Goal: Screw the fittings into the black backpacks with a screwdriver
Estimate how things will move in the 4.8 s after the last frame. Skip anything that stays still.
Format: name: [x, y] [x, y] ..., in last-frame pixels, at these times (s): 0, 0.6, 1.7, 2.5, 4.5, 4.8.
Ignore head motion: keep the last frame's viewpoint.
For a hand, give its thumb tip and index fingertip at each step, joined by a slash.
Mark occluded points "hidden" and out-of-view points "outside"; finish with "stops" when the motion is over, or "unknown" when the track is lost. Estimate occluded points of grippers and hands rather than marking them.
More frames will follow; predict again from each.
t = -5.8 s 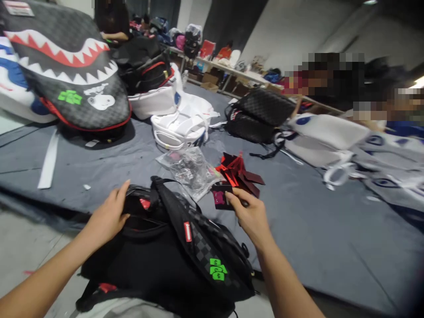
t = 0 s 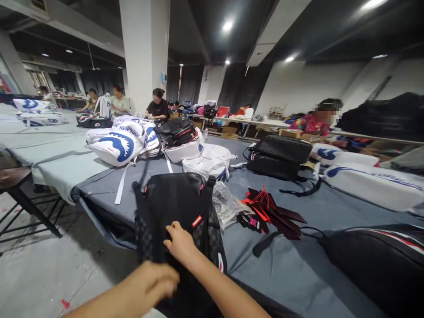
black checkered shark backpack: [178, 230] [184, 238] [186, 220] [184, 219] [216, 221] [195, 241]
green electric screwdriver: hidden hidden [222, 235] [229, 231] [228, 239] [217, 245]
left hand: [174, 274]/[178, 271] [208, 232]/[210, 223] [214, 248]/[218, 249] [208, 213]/[206, 211] unknown
right hand: [166, 239]/[165, 226] [212, 251]/[224, 243] [216, 226]/[217, 213] [216, 219]/[215, 225] [217, 222]/[212, 206] [206, 230]/[204, 220]

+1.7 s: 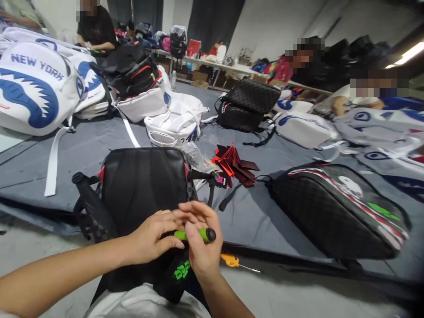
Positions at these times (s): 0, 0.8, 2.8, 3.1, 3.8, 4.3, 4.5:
black checkered shark backpack: [146, 212] [147, 205] [184, 229] [159, 246] [169, 245] [166, 238] [164, 238]
green electric screwdriver: [194, 235] [200, 205] [202, 249] [187, 237] [198, 220] [189, 203] [192, 206]
left hand: [184, 241]/[189, 239] [176, 191]/[174, 187] unknown
right hand: [185, 220]/[186, 204] [186, 195]/[185, 199] [186, 232]/[177, 206] [173, 222]/[170, 209] [186, 213]/[185, 199] [181, 203]/[176, 195] [183, 203]/[179, 197]

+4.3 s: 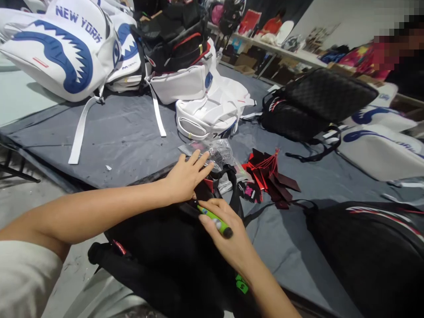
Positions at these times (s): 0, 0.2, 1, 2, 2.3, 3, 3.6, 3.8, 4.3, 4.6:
black checkered shark backpack: [176, 247] [174, 245] [175, 240] [174, 242] [172, 250] [169, 260] [160, 244] [158, 241] stops
green electric screwdriver: [214, 220] [215, 223] [211, 216] [207, 217] [204, 244] [167, 221] [157, 214] stops
left hand: [196, 196]/[213, 164] [195, 195]/[212, 164] [192, 190]/[210, 163] [190, 189]/[207, 158] [174, 200]/[191, 172] [145, 196]/[167, 165] [142, 193]/[159, 160] stops
right hand: [203, 216]/[199, 203] [205, 215]/[201, 206] [204, 213]/[200, 203] [200, 211]/[197, 203] [193, 237]/[188, 225] [160, 220]/[156, 213] [149, 212]/[147, 205] stops

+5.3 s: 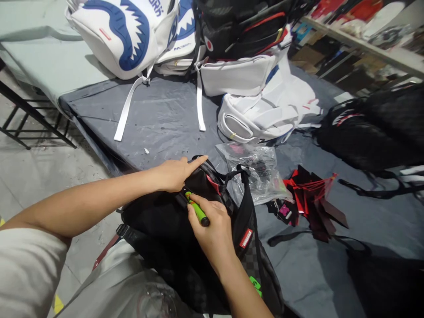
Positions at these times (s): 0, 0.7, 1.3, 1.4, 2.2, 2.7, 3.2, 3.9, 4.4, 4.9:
black checkered shark backpack: [192, 237] [199, 224] [199, 226] [199, 226] [193, 241] [186, 243] [181, 229] [185, 231] [190, 235] outside
green electric screwdriver: [197, 209] hidden hidden hidden [342, 237] [204, 203] [200, 205] [182, 197] [268, 244] outside
left hand: [180, 182]/[205, 157] [182, 180]/[201, 156] [181, 181]/[201, 156] [180, 181]/[201, 156] [182, 185]/[205, 156] [181, 181]/[189, 161] [170, 135]/[167, 122] [171, 200]/[175, 167] [170, 195]/[175, 173] unknown
right hand: [189, 204]/[186, 194] [260, 199]/[263, 189] [260, 200]/[255, 198] [266, 205]/[259, 200] [316, 216]/[310, 217] [202, 204]/[194, 196] [200, 203]/[192, 199] [184, 194]/[178, 190] [228, 230]/[218, 225] outside

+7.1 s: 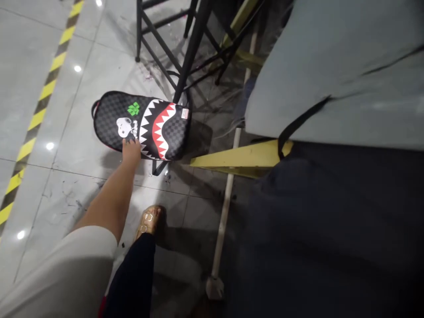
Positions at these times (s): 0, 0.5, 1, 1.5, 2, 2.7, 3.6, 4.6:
black checkered shark backpack: [141, 126] [127, 238] hidden hidden hidden hidden hidden hidden
left hand: [140, 151]/[139, 141] [89, 257]/[100, 249] unknown

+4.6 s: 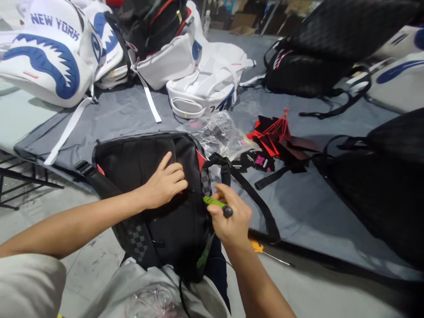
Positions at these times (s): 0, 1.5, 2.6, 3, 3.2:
black checkered shark backpack: [156, 201] [148, 190] [150, 191] [149, 199] [150, 204]
green electric screwdriver: [217, 205] [211, 177] [207, 177] [205, 181] [211, 184]
left hand: [185, 186]/[183, 183] [186, 186]/[185, 186] [189, 190]/[187, 184] [189, 189]/[188, 182] [182, 185]/[183, 172]
right hand: [212, 206]/[215, 188] [191, 177]/[194, 184] [192, 178]/[194, 184] [195, 180]/[195, 186] [195, 180]/[194, 182]

